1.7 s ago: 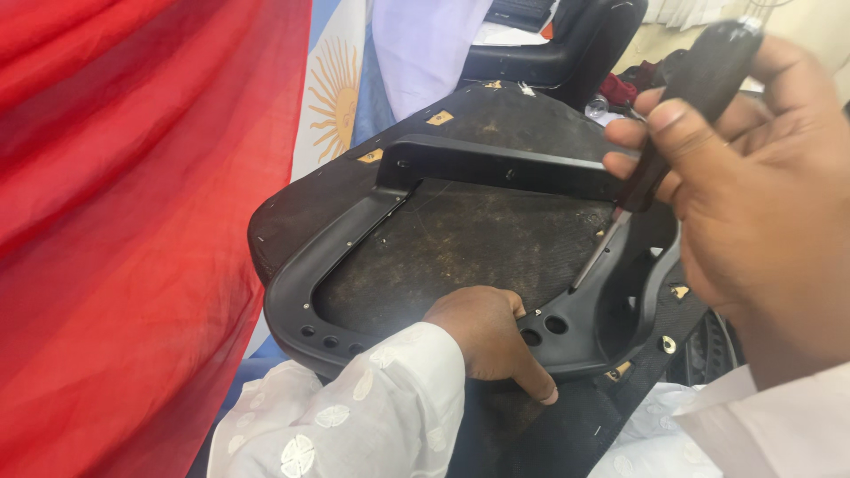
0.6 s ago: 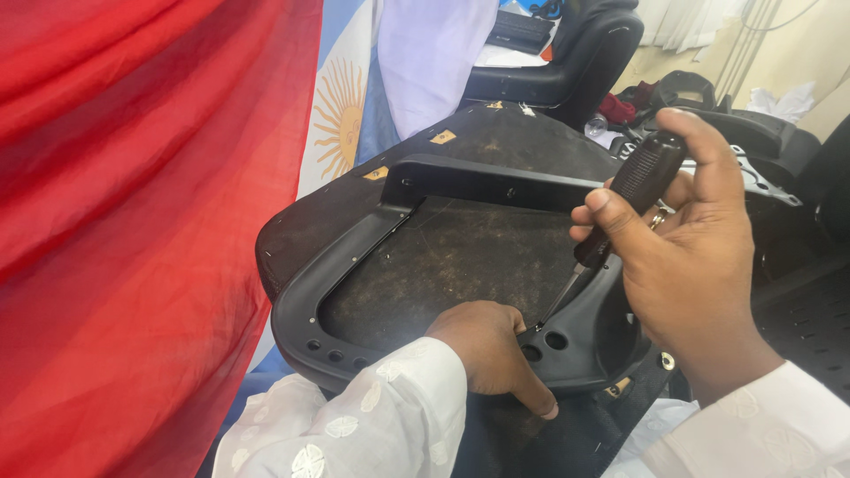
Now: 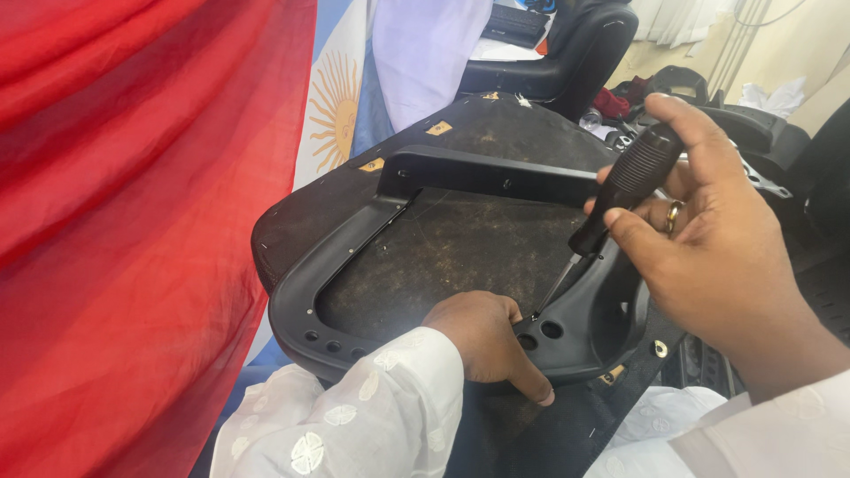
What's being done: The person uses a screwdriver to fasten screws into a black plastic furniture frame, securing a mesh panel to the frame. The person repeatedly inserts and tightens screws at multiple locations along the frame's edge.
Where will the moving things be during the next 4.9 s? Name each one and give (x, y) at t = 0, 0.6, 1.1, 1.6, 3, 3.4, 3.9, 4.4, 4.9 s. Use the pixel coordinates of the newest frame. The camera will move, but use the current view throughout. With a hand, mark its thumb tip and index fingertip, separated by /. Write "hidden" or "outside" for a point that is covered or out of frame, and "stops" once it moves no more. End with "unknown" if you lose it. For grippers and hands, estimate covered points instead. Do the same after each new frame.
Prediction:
black-handled screwdriver: (612, 207) (620, 221) (613, 215) (619, 216) (623, 222) (617, 224) (640, 229) (639, 231) (606, 232)
right hand: (616, 219)/(654, 113) (621, 214)/(671, 112) (609, 231)/(654, 125) (602, 215)/(649, 131) (609, 235)/(666, 138) (604, 250)/(654, 147) (669, 226)/(705, 148) (633, 219)/(665, 162) (617, 246)/(589, 165)

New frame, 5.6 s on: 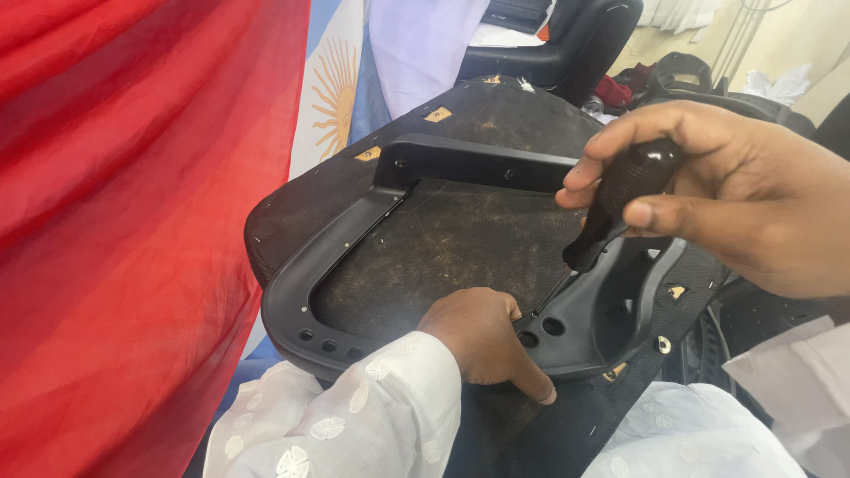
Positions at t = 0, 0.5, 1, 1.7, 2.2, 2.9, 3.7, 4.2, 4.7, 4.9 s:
right hand: (637, 212)/(589, 154) (598, 185)/(629, 157) (640, 219)/(597, 145) (604, 199)/(625, 143) (607, 213)/(595, 143) (592, 213)/(611, 122) (603, 193)/(654, 129) (618, 207)/(626, 138) (612, 214)/(602, 114) (597, 209)/(611, 125)

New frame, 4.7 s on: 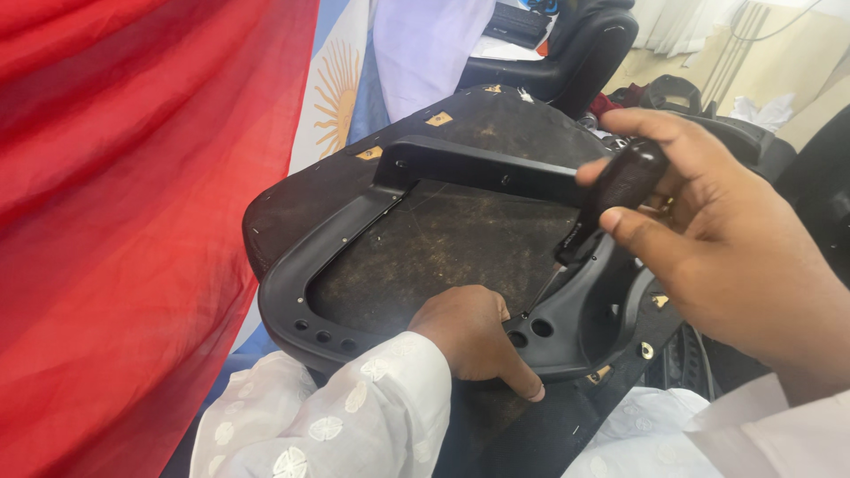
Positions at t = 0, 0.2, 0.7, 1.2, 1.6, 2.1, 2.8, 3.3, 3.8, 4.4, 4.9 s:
black-handled screwdriver: (598, 212) (599, 213) (600, 220) (606, 219) (601, 219) (608, 222) (609, 215) (614, 222) (614, 219) (608, 222) (704, 216)
small metal screw: (525, 315) (525, 315) (523, 315) (524, 313) (525, 314) (524, 314) (526, 314) (524, 314) (523, 317) (525, 314) (543, 270)
left hand: (532, 399)/(491, 319) (531, 399)/(490, 326) (531, 398)/(492, 323) (530, 396)/(492, 330) (530, 399)/(490, 328) (527, 401)/(492, 347) (531, 401)/(491, 332) (530, 402)/(493, 352) (530, 403)/(491, 335) (528, 402)/(492, 346) (523, 401)/(503, 341)
right hand: (604, 219)/(599, 123) (590, 214)/(607, 134) (582, 219)/(630, 132) (593, 222)/(640, 142) (589, 223)/(631, 129) (593, 227)/(632, 140) (606, 221)/(619, 127) (613, 202)/(655, 138) (610, 212)/(631, 145) (599, 226)/(629, 152) (749, 187)/(811, 152)

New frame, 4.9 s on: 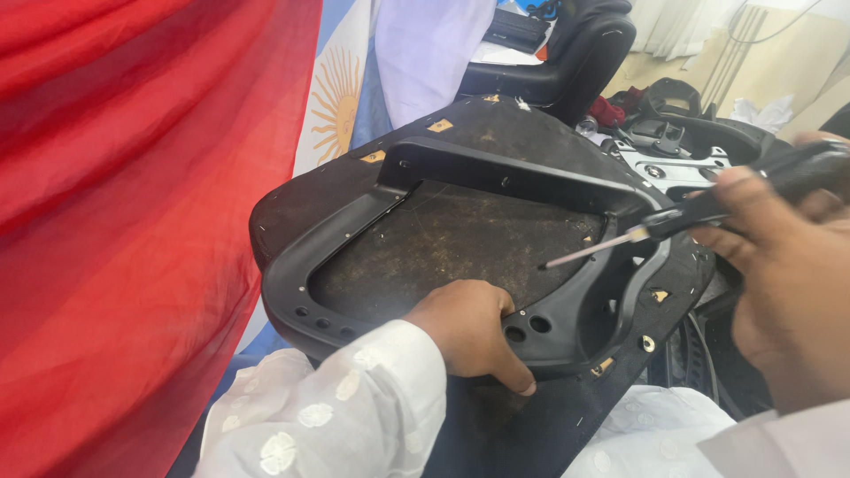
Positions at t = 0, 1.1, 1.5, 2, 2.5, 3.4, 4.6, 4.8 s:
black-handled screwdriver: (697, 211) (576, 241) (589, 237) (605, 245) (564, 270) stops
black plastic armrest frame: (465, 256) (441, 253) (440, 256) stops
left hand: (523, 395)/(503, 338) (478, 192)/(555, 223) (491, 190)/(584, 234) (543, 284)/(534, 285) (553, 307)/(526, 305) (550, 309)/(530, 311) stops
right hand: (740, 181)/(799, 147) (552, 279)/(557, 274) (556, 262)/(567, 273) (576, 270)/(597, 278) (560, 300)/(575, 301) (569, 298)/(563, 288) (558, 297)/(555, 284) (561, 301)/(556, 288)

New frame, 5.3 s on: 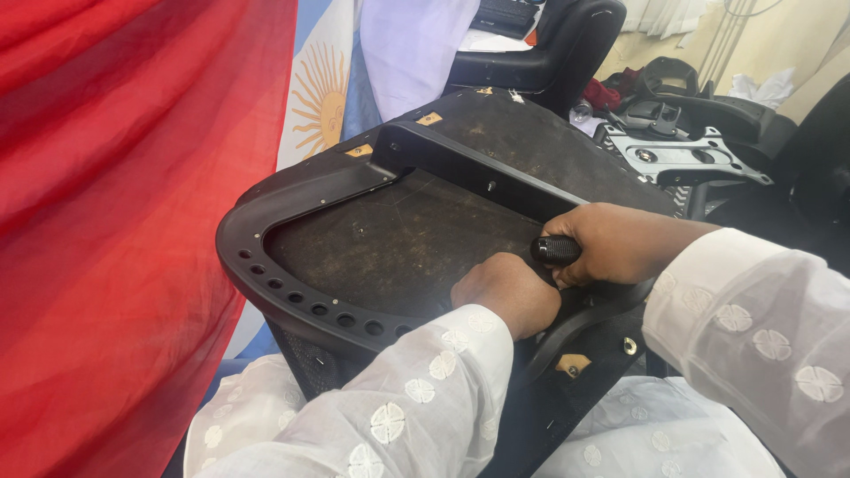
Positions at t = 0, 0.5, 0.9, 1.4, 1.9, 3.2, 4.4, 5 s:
black-handled screwdriver: (560, 250) (567, 231) (689, 135) (664, 184) (655, 193) (643, 205) stops
left hand: (542, 293)/(525, 303) (545, 292)/(522, 298) (550, 290)/(535, 290) (551, 299)/(542, 308) stops
right hand: (557, 284)/(553, 268) (556, 272)/(545, 239) (670, 90)/(681, 54) (649, 164)/(720, 74) (646, 180)/(692, 100) (627, 212)/(671, 118) (618, 204)/(671, 120) (624, 200)/(662, 100)

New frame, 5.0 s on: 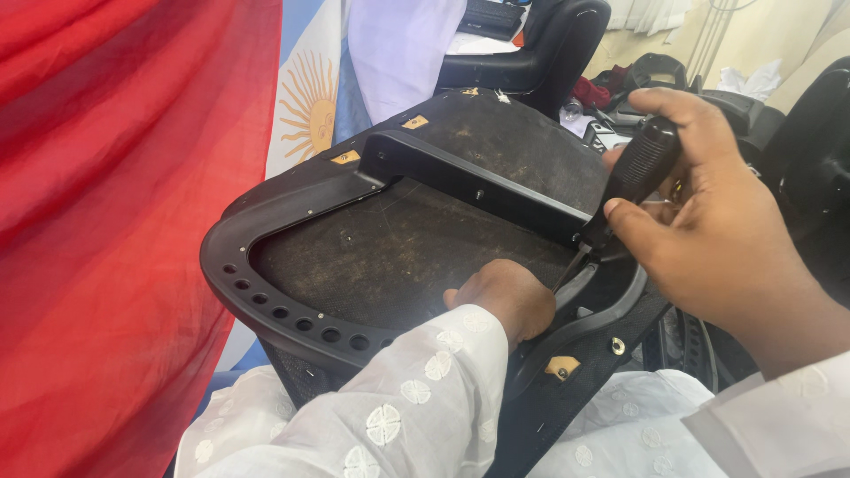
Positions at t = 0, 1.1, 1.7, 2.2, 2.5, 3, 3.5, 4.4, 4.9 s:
black-handled screwdriver: (620, 202) (620, 200) (621, 203) (636, 206) (632, 203) (630, 210) (636, 219) (613, 242) (628, 266)
left hand: (535, 306)/(529, 312) (537, 310)/(532, 320) (539, 310)/(534, 319) (535, 309)/(532, 321) (540, 312)/(531, 323) (537, 313)/(534, 325) (539, 315)/(533, 327) (520, 172)/(561, 195) (552, 179)/(598, 210)
right hand: (602, 198)/(635, 99) (615, 211)/(642, 101) (645, 207)/(622, 148) (614, 191)/(661, 150) (614, 193)/(652, 110) (624, 222)/(647, 146) (620, 222)/(670, 153) (575, 268)/(589, 264) (567, 266)/(590, 279)

